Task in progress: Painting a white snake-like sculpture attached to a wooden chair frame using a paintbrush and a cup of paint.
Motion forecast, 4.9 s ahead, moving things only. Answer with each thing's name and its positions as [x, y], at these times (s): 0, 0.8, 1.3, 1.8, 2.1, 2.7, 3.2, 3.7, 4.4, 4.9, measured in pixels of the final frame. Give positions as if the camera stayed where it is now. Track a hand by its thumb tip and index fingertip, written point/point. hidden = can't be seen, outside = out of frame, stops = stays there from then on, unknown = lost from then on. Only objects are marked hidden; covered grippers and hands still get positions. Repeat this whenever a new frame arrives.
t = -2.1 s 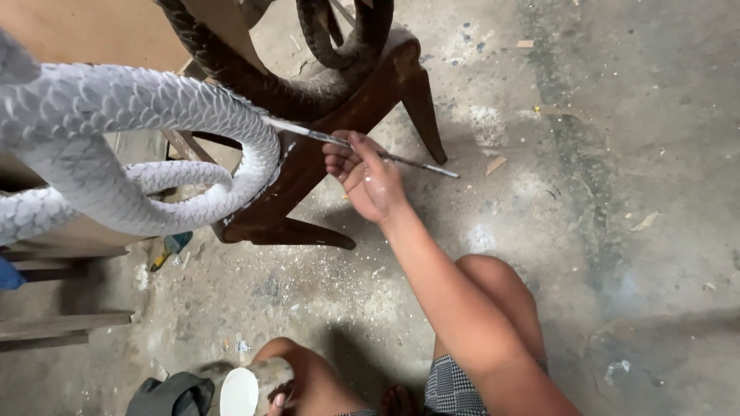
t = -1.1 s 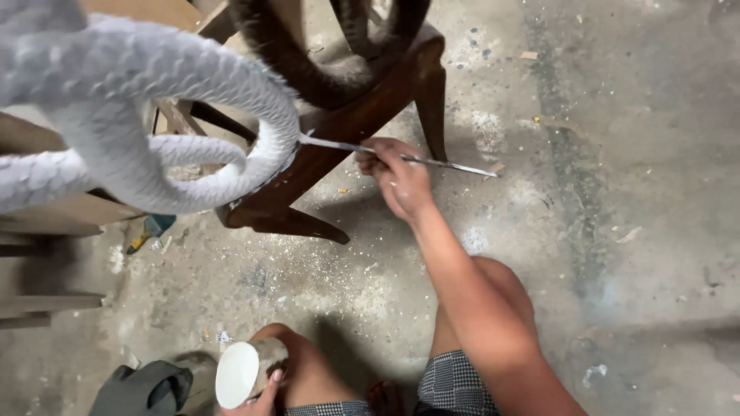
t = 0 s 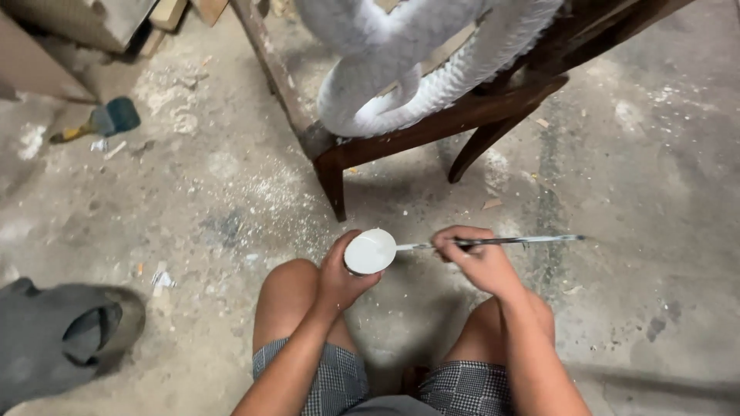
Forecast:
long thin paintbrush: [488, 242] [567, 162] [581, 162] [566, 164] [600, 147] [547, 168] [524, 178] [513, 257] [520, 284] [590, 258]
cup of white paint: [370, 252] [372, 248] [378, 246] [390, 246] [394, 249] [405, 252] [394, 252] stops
left hand: [381, 274]/[361, 233] [386, 272]/[363, 234] [395, 273]/[372, 230] [403, 273]/[385, 231] [405, 277]/[389, 234] [415, 280]/[398, 236] [405, 278]/[387, 235] [405, 278]/[385, 233] stops
right hand: [443, 246]/[435, 246] [566, 149]/[552, 133] [579, 140]/[567, 124] [565, 145]/[551, 132] [605, 137]/[595, 116] [552, 153]/[540, 140] [523, 163]/[511, 151] [458, 257]/[447, 249] [476, 278]/[465, 276] [547, 237]/[539, 225]

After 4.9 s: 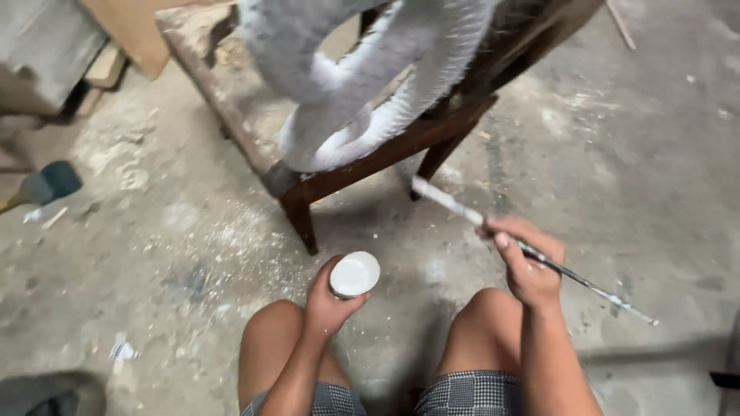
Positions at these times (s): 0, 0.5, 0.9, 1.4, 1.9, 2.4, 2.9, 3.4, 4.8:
long thin paintbrush: [530, 250] [516, 197] [498, 212] [460, 218] [489, 202] [472, 209] [458, 225] [444, 227] [457, 222]
cup of white paint: [354, 275] [355, 276] [356, 278] [361, 279] [361, 279] [364, 281] [364, 282] [367, 281] [370, 280]
left hand: [370, 298]/[344, 258] [371, 301]/[346, 259] [371, 302]/[347, 259] [374, 304]/[350, 261] [372, 305]/[350, 262] [372, 307]/[351, 262] [372, 307]/[352, 263] [374, 307]/[355, 263] [376, 308]/[361, 263]
right hand: [491, 237]/[483, 227] [506, 189]/[497, 167] [481, 186]/[468, 170] [446, 202]/[442, 180] [480, 197]/[472, 178] [463, 205]/[458, 187] [445, 211]/[443, 190] [427, 208]/[429, 189] [437, 207]/[439, 184]

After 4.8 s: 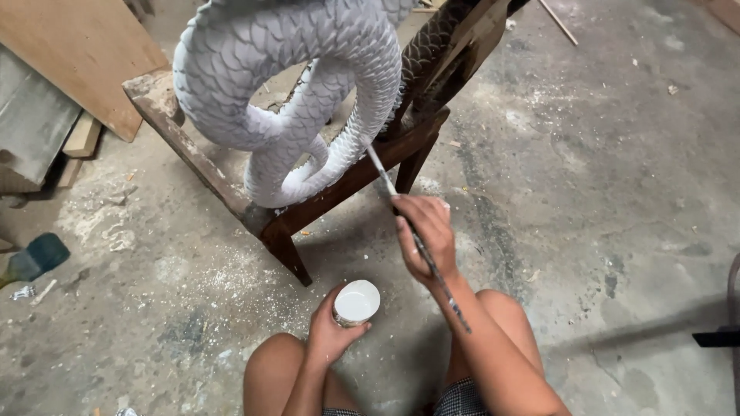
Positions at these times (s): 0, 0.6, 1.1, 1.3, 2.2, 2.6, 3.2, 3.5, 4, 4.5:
long thin paintbrush: [415, 235] [420, 228] [445, 234] [488, 254] [463, 263] [472, 242] [416, 233] [403, 233] [395, 237] [413, 231]
right hand: [395, 223]/[392, 203] [405, 218]/[402, 199] [427, 229]/[423, 219] [429, 256]/[428, 261] [437, 263]/[431, 271] [469, 244]/[460, 230] [391, 227]/[391, 199] [375, 229]/[381, 193] [373, 231]/[375, 203] [393, 230]/[391, 199]

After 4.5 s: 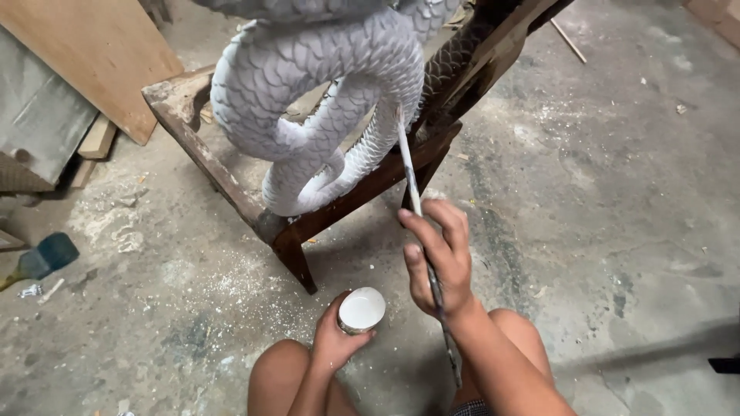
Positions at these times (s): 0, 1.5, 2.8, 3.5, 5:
long thin paintbrush: [424, 245] [481, 233] [451, 301] [489, 278] [483, 237]
right hand: [404, 243]/[403, 212] [457, 204]/[444, 179] [406, 308]/[399, 309] [463, 278]/[453, 274] [458, 198]/[454, 181]

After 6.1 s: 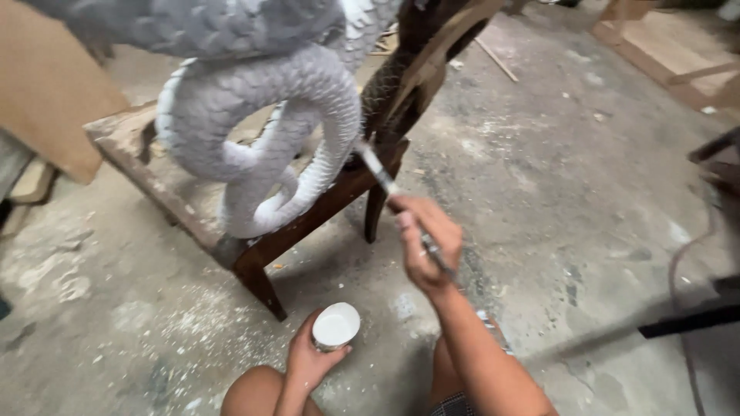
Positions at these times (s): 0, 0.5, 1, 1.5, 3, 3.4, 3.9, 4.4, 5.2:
long thin paintbrush: [430, 245] [440, 216] [451, 223] [448, 230] [520, 406] outside [489, 321] [416, 188] [450, 208]
cup of white paint: [335, 327] [338, 330] [338, 332] [340, 330] [325, 336] [338, 331] [323, 354] [302, 399] [357, 328]
wooden chair frame with snake sculpture: [345, 148] [345, 148] [345, 148] [345, 148] [345, 148] [345, 148] [345, 148] [345, 155] [323, 163]
left hand: [347, 351]/[323, 312] [347, 356]/[329, 314] [347, 356]/[328, 316] [348, 355]/[327, 315] [339, 360]/[316, 322] [351, 358]/[329, 319] [339, 378]/[313, 339] outside/[288, 378] [377, 346]/[338, 320]
right hand: [403, 216]/[393, 198] [424, 201]/[412, 176] [419, 200]/[403, 173] [420, 205]/[411, 178] [494, 374]/[486, 367] outside [469, 309]/[468, 304] [396, 189]/[406, 169] [439, 201]/[428, 193]

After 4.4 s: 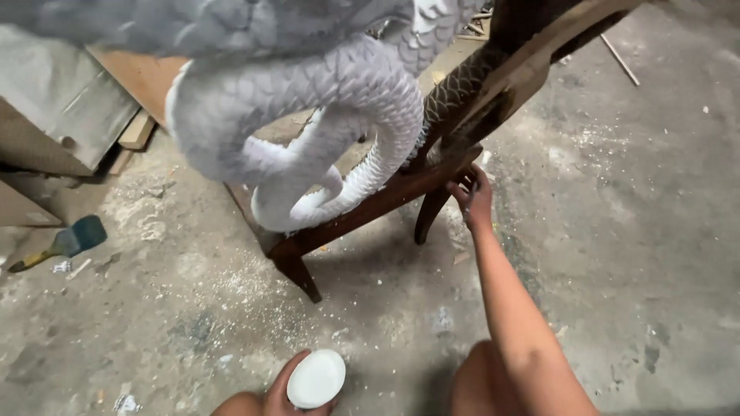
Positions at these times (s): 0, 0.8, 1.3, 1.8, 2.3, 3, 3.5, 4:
long thin paintbrush: [474, 188] [509, 218] [564, 267] [433, 311] [494, 263] [537, 206] [602, 132] [588, 162]
cup of white paint: [316, 379] [381, 325] [392, 329] [393, 338] [394, 324] [384, 318] stops
wooden chair frame with snake sculpture: [399, 148] [369, 159] stops
left hand: [331, 404]/[306, 356] [398, 349]/[363, 312] [403, 352]/[374, 312] [406, 356]/[380, 316] [411, 346]/[378, 307] [402, 340]/[366, 307] stops
right hand: [452, 185]/[467, 165] [497, 209]/[487, 197] [501, 290]/[496, 286] [411, 326]/[413, 328] [456, 274]/[455, 284] [517, 193]/[497, 198] [513, 103]/[485, 118] [495, 134]/[473, 138]

